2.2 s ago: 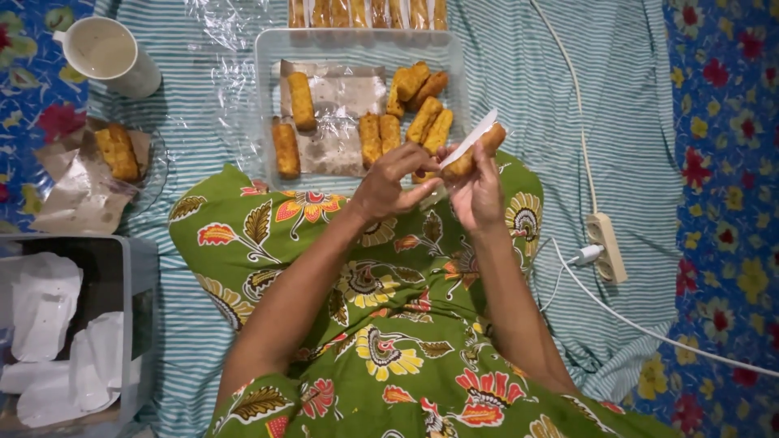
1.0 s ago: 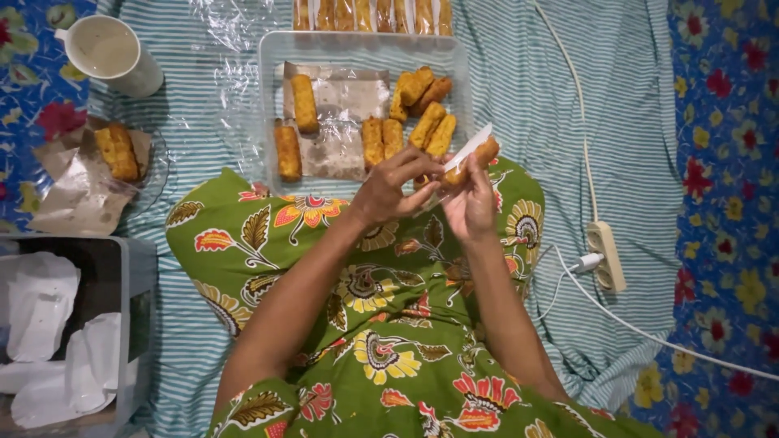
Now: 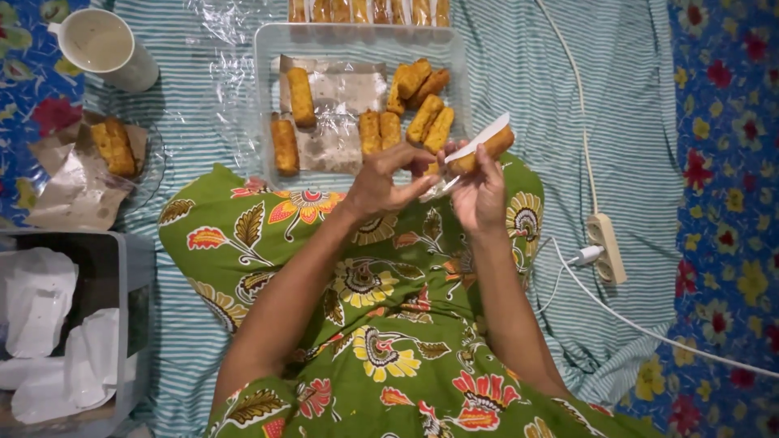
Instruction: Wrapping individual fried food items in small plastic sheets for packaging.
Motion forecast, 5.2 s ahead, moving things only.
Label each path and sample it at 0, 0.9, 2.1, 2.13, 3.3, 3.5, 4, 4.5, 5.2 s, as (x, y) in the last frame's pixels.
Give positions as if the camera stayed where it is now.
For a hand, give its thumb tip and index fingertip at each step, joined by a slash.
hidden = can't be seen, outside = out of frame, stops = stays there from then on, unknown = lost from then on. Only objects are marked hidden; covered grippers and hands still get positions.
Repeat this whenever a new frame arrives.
fried roll with white paper liner in clear plastic wrapper: (480, 147) (501, 153) (475, 150) (474, 150) (474, 152) (475, 152) (481, 150) (493, 150) (480, 150)
left hand: (436, 179)/(435, 162) (420, 149)/(417, 130) (447, 185)/(443, 170) (446, 184)/(442, 171) (434, 172)/(430, 173) (434, 173)/(428, 171) (434, 174)/(431, 171) (430, 167)/(424, 164) (436, 178)/(434, 162)
right hand: (479, 145)/(472, 139) (502, 153)/(501, 146) (470, 152)/(476, 141) (470, 152)/(475, 141) (440, 174)/(474, 146) (441, 172)/(472, 146) (443, 171)/(477, 150) (457, 173)/(486, 150) (447, 175)/(472, 145)

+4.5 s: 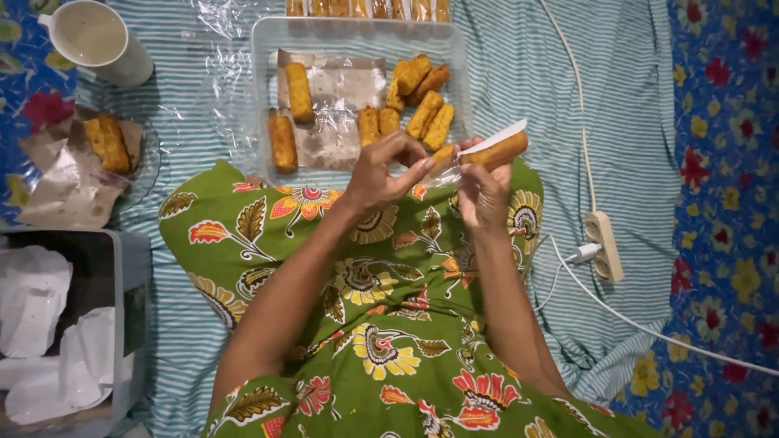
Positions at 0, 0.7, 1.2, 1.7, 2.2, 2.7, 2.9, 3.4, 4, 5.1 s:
left hand: (431, 165)/(425, 161) (438, 175)/(435, 159) (429, 163)/(428, 157) (426, 163)/(421, 160) (430, 166)/(428, 142) (439, 174)/(448, 165) (441, 174)/(447, 165) (439, 168)/(441, 150) (439, 172)/(435, 153) (442, 178)/(443, 179)
right hand: (458, 170)/(488, 147) (448, 172)/(474, 142) (455, 166)/(486, 140) (457, 164)/(490, 140) (456, 170)/(488, 143) (443, 172)/(465, 142) (446, 170)/(469, 143) (444, 165)/(475, 141) (446, 164)/(479, 141) (475, 159)/(475, 142)

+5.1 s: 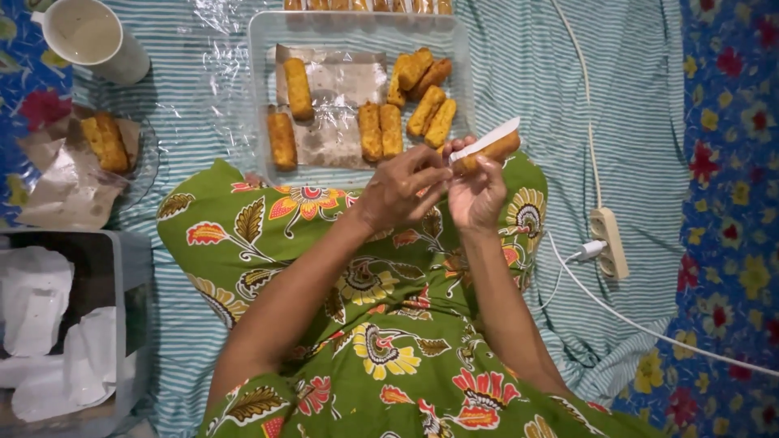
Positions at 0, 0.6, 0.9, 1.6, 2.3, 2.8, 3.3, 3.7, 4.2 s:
left hand: (443, 179)/(444, 180) (449, 185)/(447, 176) (442, 175)/(441, 174) (438, 165)/(437, 163) (441, 163)/(437, 147) (436, 170)/(432, 166) (416, 142)/(414, 144) (441, 175)/(437, 170) (431, 161)/(430, 163)
right hand: (477, 159)/(477, 141) (483, 158)/(469, 139) (486, 157)/(467, 139) (441, 174)/(464, 137) (446, 171)/(469, 140) (446, 179)/(463, 144) (454, 176)/(477, 143) (445, 175)/(475, 143) (447, 169)/(485, 139)

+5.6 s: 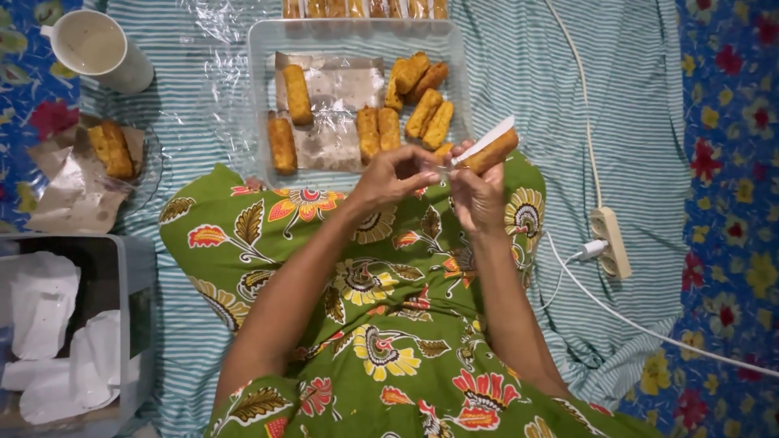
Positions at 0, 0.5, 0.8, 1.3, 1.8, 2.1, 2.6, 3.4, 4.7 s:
fried roll with white paper liner in clear plastic wrapper: (486, 148) (486, 146) (496, 146) (470, 153) (458, 157) (453, 159) (444, 163) (431, 166) (429, 182)
left hand: (438, 179)/(437, 160) (426, 169)/(424, 166) (423, 162)/(420, 160) (427, 163)/(429, 185) (424, 168)/(421, 184) (424, 173)/(423, 184) (421, 178)/(419, 195) (436, 197)/(427, 186) (421, 159)/(413, 137)
right hand: (449, 176)/(478, 144) (448, 174)/(480, 141) (456, 172)/(493, 140) (427, 183)/(459, 148) (459, 158)/(444, 145) (448, 165)/(434, 158) (425, 176)/(429, 157) (438, 188)/(449, 147) (410, 218)/(417, 197)

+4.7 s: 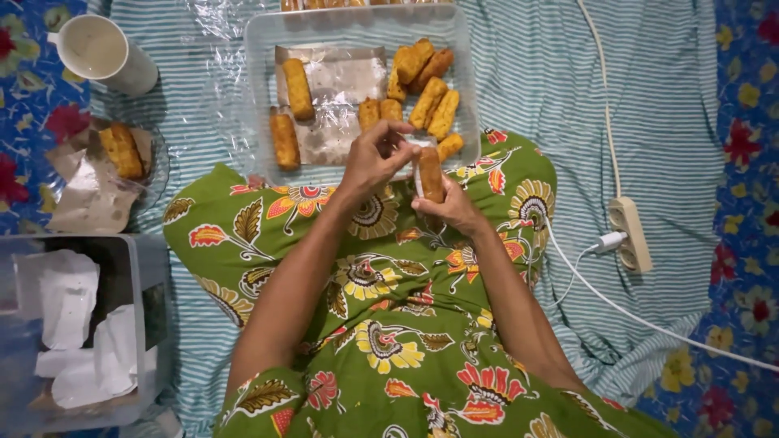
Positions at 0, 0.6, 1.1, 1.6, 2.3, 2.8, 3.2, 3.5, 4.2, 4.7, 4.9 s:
fried roll with white paper liner in clear plastic wrapper: (430, 175) (429, 184) (427, 185) (424, 186) (417, 206) (418, 201) (418, 203) (420, 199) (429, 188) stops
left hand: (420, 152)/(412, 129) (406, 158)/(422, 150) (408, 153)/(419, 151) (407, 145)/(421, 144) (410, 183)/(416, 170) (415, 172)/(415, 167) (417, 181)/(417, 173) (418, 174)/(418, 167) (411, 173)/(414, 162) stops
right hand: (412, 213)/(419, 190) (409, 220)/(419, 202) (406, 223)/(418, 205) (410, 228)/(417, 206) (414, 249)/(409, 224) (415, 243)/(411, 219) (412, 246)/(408, 221) (417, 238)/(408, 213) (418, 224)/(412, 201) stops

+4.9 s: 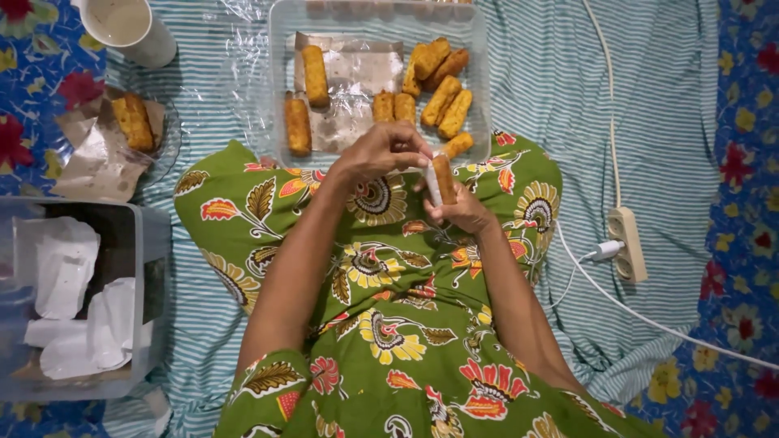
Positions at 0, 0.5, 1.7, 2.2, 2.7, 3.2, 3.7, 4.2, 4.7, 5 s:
fried roll with white paper liner in clear plastic wrapper: (441, 179) (439, 178) (438, 179) (439, 180) (438, 177) (432, 178) (433, 176) (435, 174) (452, 163) (475, 130)
left hand: (425, 164)/(428, 151) (421, 152)/(422, 142) (423, 158)/(424, 148) (425, 163)/(426, 150) (421, 143)/(421, 134) (415, 149)/(428, 146) (409, 147)/(427, 147) (406, 145)/(425, 138) (425, 129)/(426, 123) (436, 148)/(433, 141)
right hand: (426, 213)/(422, 188) (427, 215)/(429, 197) (424, 217)/(429, 203) (424, 215)/(432, 202) (424, 212)/(426, 197) (419, 202)/(419, 183) (420, 202)/(419, 188) (425, 201)/(422, 187) (453, 165)/(428, 166) (473, 135)/(452, 123)

